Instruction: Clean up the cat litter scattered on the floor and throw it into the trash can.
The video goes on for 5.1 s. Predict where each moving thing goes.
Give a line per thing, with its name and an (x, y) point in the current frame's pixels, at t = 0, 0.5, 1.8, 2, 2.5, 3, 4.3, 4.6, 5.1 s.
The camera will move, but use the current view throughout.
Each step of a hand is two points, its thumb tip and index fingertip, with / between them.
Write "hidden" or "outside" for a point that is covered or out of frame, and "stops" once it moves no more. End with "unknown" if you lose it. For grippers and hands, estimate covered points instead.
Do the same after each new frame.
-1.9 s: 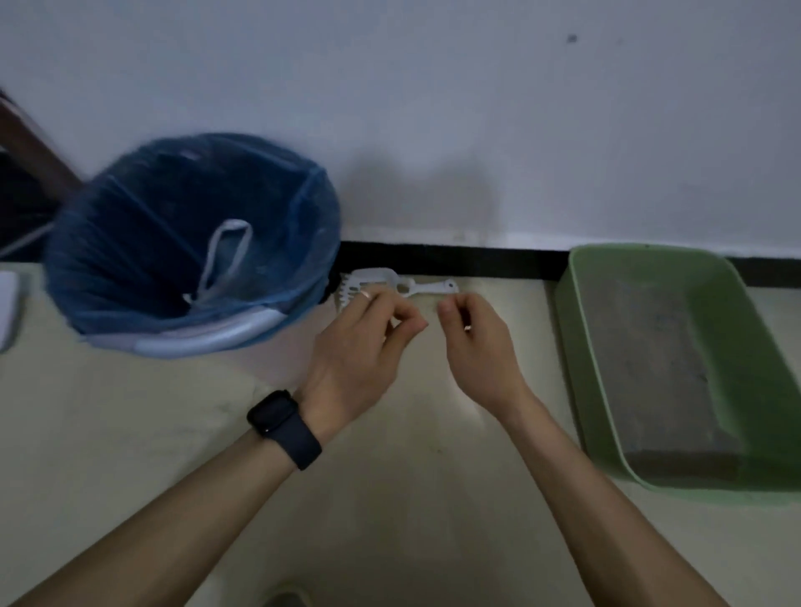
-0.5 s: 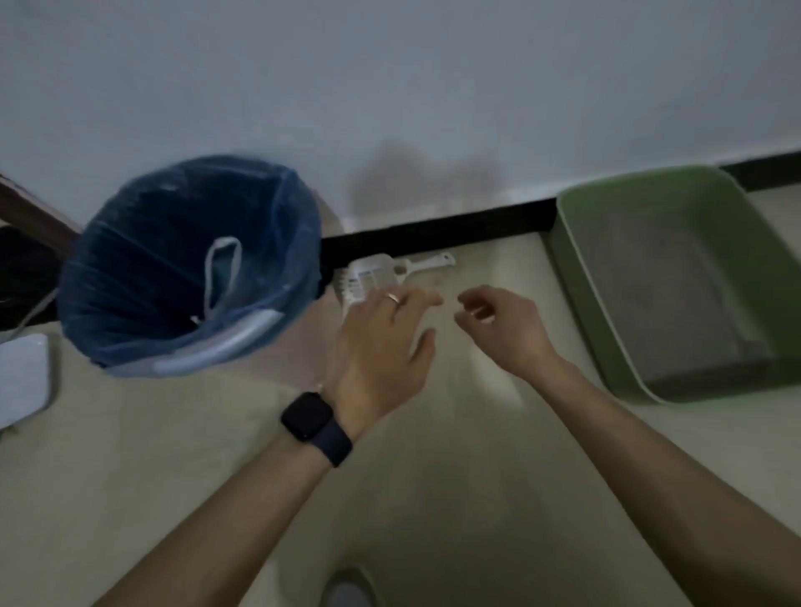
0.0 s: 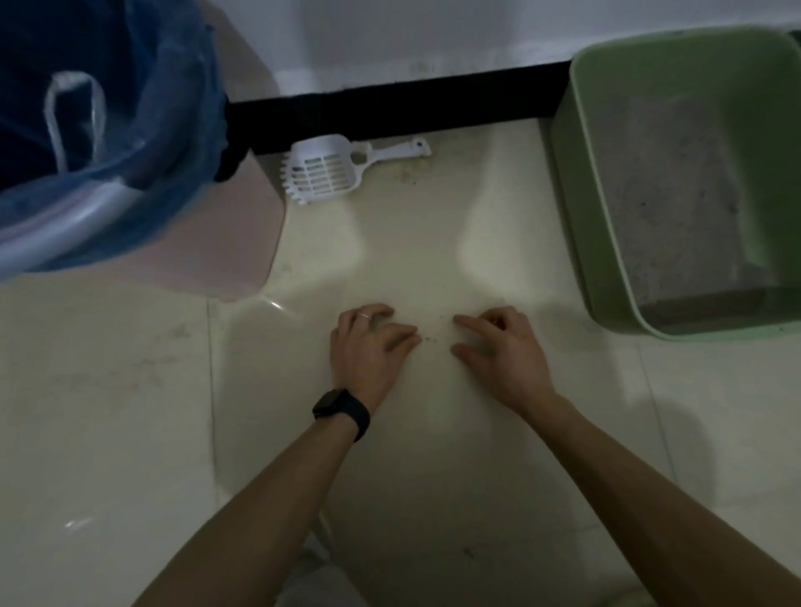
left hand: (416, 335)/(412, 331) (429, 346)/(424, 335) (379, 272)/(376, 279) (303, 145)/(298, 158) outside/(14, 78) (150, 82)/outside (430, 340)/(428, 341) (428, 333)/(423, 335) (361, 246)/(356, 249)
right hand: (457, 348)/(459, 319) (446, 332)/(445, 312) (446, 288)/(446, 297) (376, 174)/(378, 189) (84, 81)/(39, 11) (432, 154)/(438, 144) (444, 340)/(444, 333) (443, 336)/(446, 333) (439, 242)/(451, 265)

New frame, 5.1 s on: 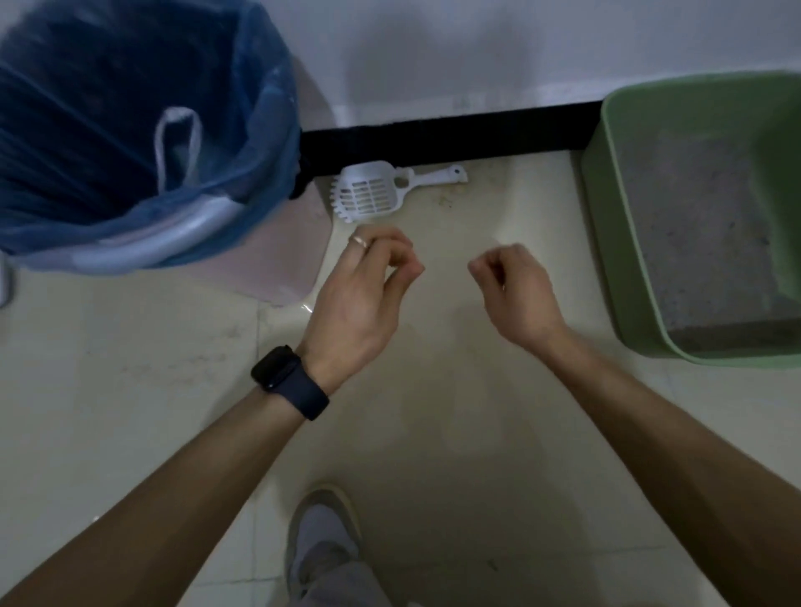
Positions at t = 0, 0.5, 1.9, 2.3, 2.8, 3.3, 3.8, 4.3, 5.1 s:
left hand: (412, 260)/(406, 263) (82, 53)/(68, 93) (452, 354)/(446, 325) (449, 354)/(444, 323) (463, 369)/(456, 345) (488, 363)/(480, 367) (395, 322)/(387, 325) (420, 335)/(412, 338) (443, 321)/(431, 326)
right hand: (476, 261)/(487, 283) (153, 66)/(197, 80) (480, 351)/(473, 330) (477, 348)/(479, 347) (541, 343)/(542, 351) (543, 369)/(548, 377) (519, 343)/(519, 351) (508, 358)/(508, 365) (508, 324)/(510, 342)

